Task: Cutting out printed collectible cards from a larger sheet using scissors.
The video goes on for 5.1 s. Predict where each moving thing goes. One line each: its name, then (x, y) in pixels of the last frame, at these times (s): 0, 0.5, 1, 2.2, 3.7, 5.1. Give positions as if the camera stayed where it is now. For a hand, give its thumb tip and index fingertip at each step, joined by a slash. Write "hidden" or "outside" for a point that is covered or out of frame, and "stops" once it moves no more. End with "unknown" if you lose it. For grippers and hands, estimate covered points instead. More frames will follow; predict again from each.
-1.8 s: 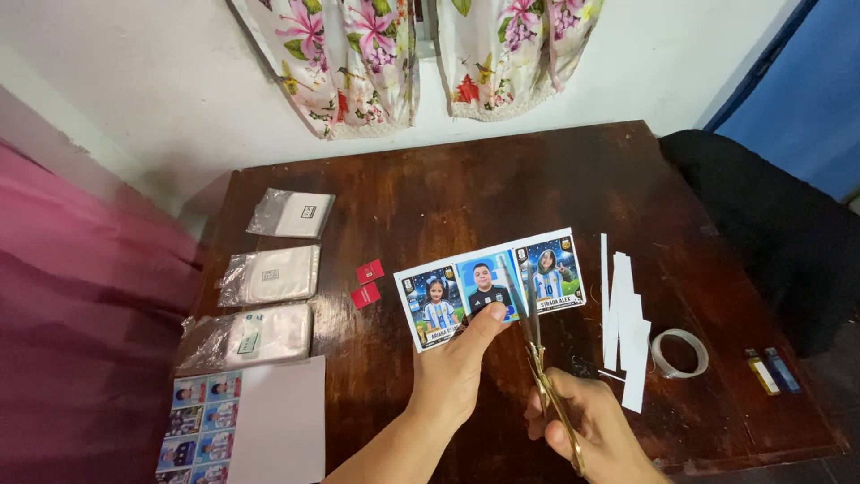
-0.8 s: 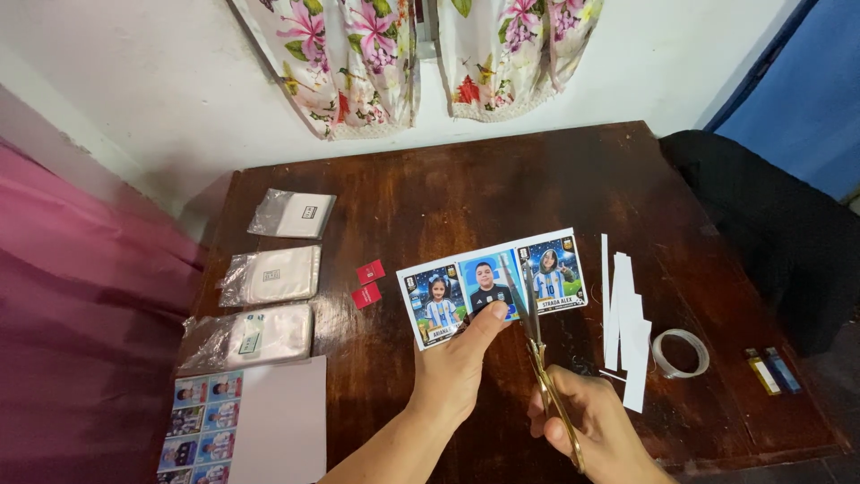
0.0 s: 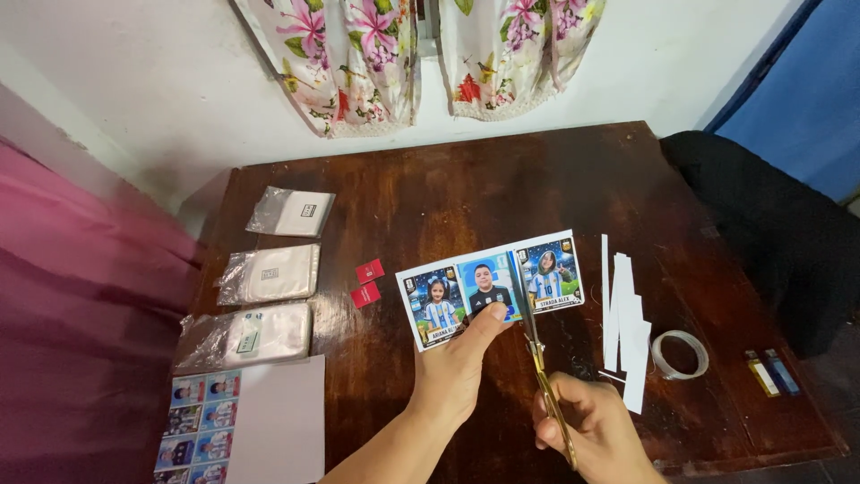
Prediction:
gold-handled scissors: (536, 354) (536, 352) (537, 355) (521, 349) (544, 361) (655, 387)
long-haired girl card: (435, 305) (434, 306) (438, 306) (435, 302) (455, 317) (591, 319)
blue card of man in black jersey: (486, 286) (485, 288) (487, 288) (479, 291) (504, 304) (646, 327)
card of child in striped jersey: (551, 274) (547, 274) (548, 277) (553, 348) stops
left hand: (497, 307)/(494, 288) (495, 309)/(493, 289) (497, 312)/(496, 290) (485, 313)/(485, 298) (510, 324)/(510, 307) (650, 348)/(649, 329)
right hand: (538, 425)/(547, 423) (532, 421)/(546, 426) (531, 420)/(548, 427) (523, 402)/(525, 401) (539, 421)/(552, 420) (630, 429)/(644, 441)

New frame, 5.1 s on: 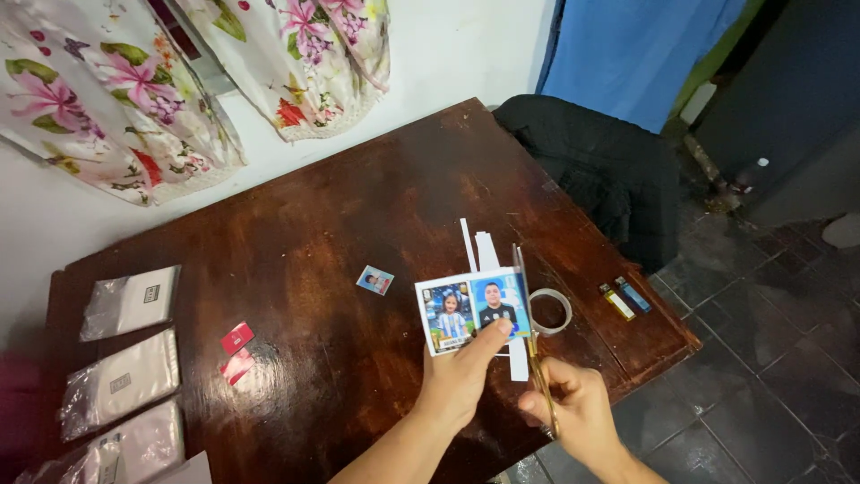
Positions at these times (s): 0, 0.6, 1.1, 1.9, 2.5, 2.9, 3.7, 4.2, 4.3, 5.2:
gold-handled scissors: (532, 350) (565, 282) (444, 300) (372, 389) (380, 387) (384, 385) (393, 385) (395, 383) (396, 381) (407, 375)
long-haired girl card: (447, 315) (444, 316) (337, 344) (294, 360) (308, 355) (315, 353) (314, 354) (313, 353) (313, 353) (326, 349)
blue card of man in black jersey: (496, 304) (490, 305) (360, 328) (293, 346) (310, 341) (320, 339) (319, 340) (319, 338) (320, 338) (332, 331)
left hand: (503, 324)/(499, 305) (499, 325)/(494, 305) (347, 351)/(351, 340) (303, 366)/(307, 350) (315, 361)/(321, 346) (323, 359)/(327, 343) (323, 359)/(327, 343) (323, 359)/(326, 343) (323, 359)/(327, 344) (334, 353)/(339, 339)
right hand: (519, 399)/(538, 402) (529, 336)/(533, 333) (444, 355)/(444, 352) (393, 455)/(403, 433) (399, 454)/(412, 433) (401, 457)/(415, 433) (409, 450)/(425, 436) (408, 450)/(430, 444) (410, 448)/(431, 443) (416, 435)/(435, 435)

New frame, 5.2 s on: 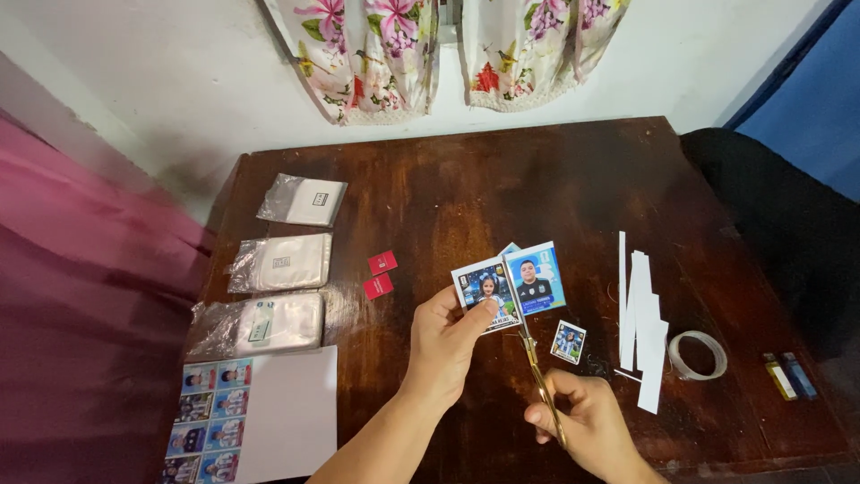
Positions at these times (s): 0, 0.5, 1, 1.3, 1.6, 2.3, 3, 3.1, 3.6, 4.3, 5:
gold-handled scissors: (529, 351) (531, 352) (524, 357) (537, 358) (551, 346) (576, 352) (570, 366) (570, 366) (564, 367) (560, 366) (557, 366)
long-haired girl card: (485, 296) (494, 296) (476, 301) (488, 291) (513, 296) (530, 323) (522, 307) (522, 309) (517, 301) stops
blue card of man in black jersey: (535, 280) (535, 285) (566, 288) stops
left hand: (493, 302)/(499, 292) (498, 302)/(503, 296) (479, 307)/(484, 303) (494, 298)/(499, 290) (521, 307)/(527, 293) (547, 329)/(551, 321) (531, 321)/(537, 312) (531, 321)/(537, 310) (526, 317)/(530, 305) (522, 314)/(528, 306) (519, 313)/(525, 303)
right hand: (526, 409)/(540, 418) (522, 392)/(537, 408) (520, 396)/(533, 413) (534, 409)/(540, 412) (558, 410)/(543, 400) (594, 424)/(566, 410) (588, 436)/(568, 424) (586, 434)/(568, 424) (576, 439)/(572, 431) (571, 438)/(572, 434) (558, 438)/(573, 437)

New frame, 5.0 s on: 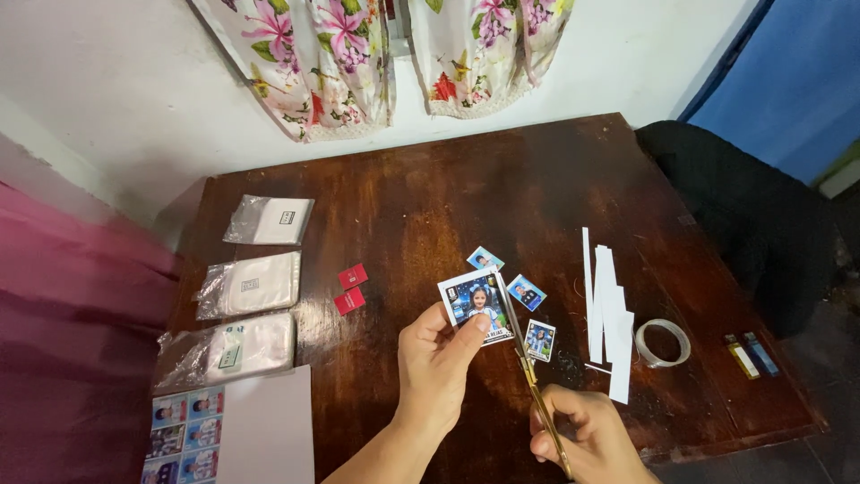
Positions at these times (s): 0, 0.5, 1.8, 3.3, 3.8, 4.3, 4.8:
gold-handled scissors: (527, 368) (526, 367) (547, 366) (537, 369) (536, 369) (542, 369) (601, 374)
long-haired girl card: (476, 308) (477, 306) (498, 324) (485, 313) (482, 313) (491, 311) (570, 304)
left hand: (482, 320)/(488, 309) (483, 319)/(489, 309) (493, 333)/(491, 335) (476, 315)/(481, 307) (474, 315)/(479, 307) (483, 313)/(487, 306) (563, 305)/(567, 301)
right hand: (531, 440)/(548, 437) (523, 434)/(548, 438) (558, 432)/(548, 425) (546, 445)/(554, 437) (540, 444)/(553, 441) (539, 441)/(558, 441) (588, 432)/(604, 440)

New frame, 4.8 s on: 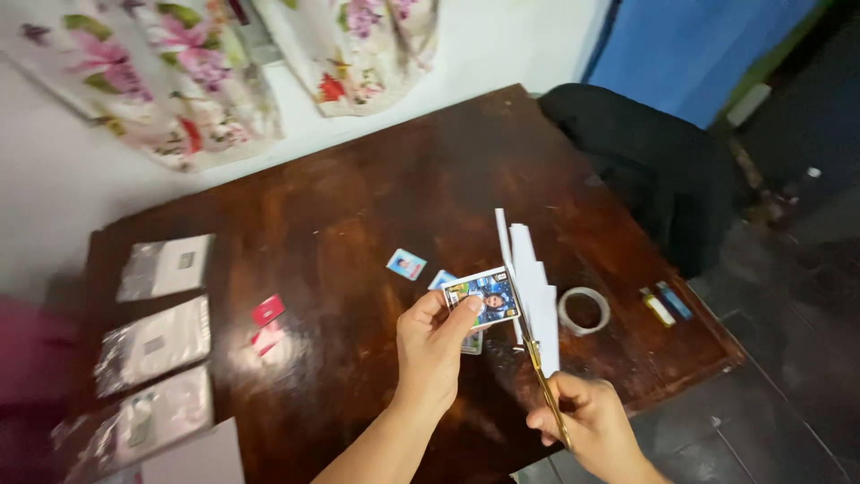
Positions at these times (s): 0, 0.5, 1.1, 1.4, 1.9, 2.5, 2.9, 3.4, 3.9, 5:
gold-handled scissors: (533, 355) (580, 299) (512, 349) (512, 349) (514, 350) (517, 354) (520, 355) (525, 357) (533, 356) (559, 268)
long-haired girl card: (481, 298) (514, 284) (446, 300) (447, 307) (451, 314) (451, 315) (453, 313) (457, 313) (470, 310) (492, 307)
left hand: (474, 301)/(479, 296) (508, 285)/(514, 281) (436, 301)/(443, 291) (437, 310)/(445, 301) (442, 317)/(450, 304) (441, 317)/(451, 305) (445, 314)/(452, 305) (450, 311)/(460, 297) (462, 309)/(471, 298) (496, 319)/(499, 308)
right hand: (528, 416)/(545, 419) (562, 349)/(571, 358) (528, 418)/(528, 405) (529, 425)/(528, 411) (527, 427)/(530, 414) (531, 434)/(544, 421) (532, 433)/(547, 421) (531, 431)/(557, 421) (530, 424)/(558, 420) (521, 318)/(525, 321)

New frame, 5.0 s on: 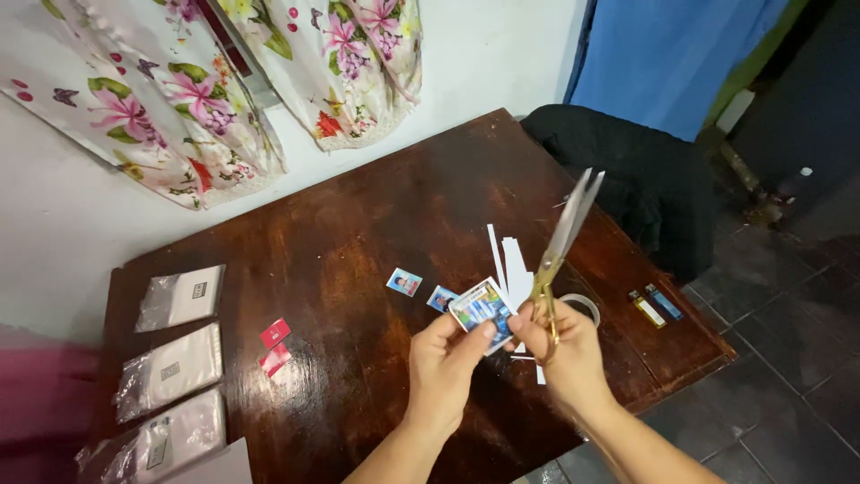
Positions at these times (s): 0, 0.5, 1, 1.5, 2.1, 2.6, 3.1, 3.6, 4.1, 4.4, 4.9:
gold-handled scissors: (546, 276) (524, 349) (524, 350) (526, 350) (523, 357) (521, 364) stops
long-haired girl card: (484, 316) (474, 298) (479, 305) (484, 311) (475, 305) stops
left hand: (488, 326)/(490, 316) (478, 308)/(482, 300) (482, 314)/(489, 305) (489, 322)/(496, 311) (474, 319)/(480, 308) (468, 318)/(473, 319) stops
right hand: (513, 325)/(517, 328) (539, 412)/(519, 400) (539, 414)/(516, 398) (543, 417)/(515, 398) (541, 429)/(524, 414) (539, 437)/(527, 427) (535, 437)/(534, 431) (533, 436)/(535, 432) (530, 434)/(535, 432) (530, 434)/(535, 434) (522, 434)/(537, 436)

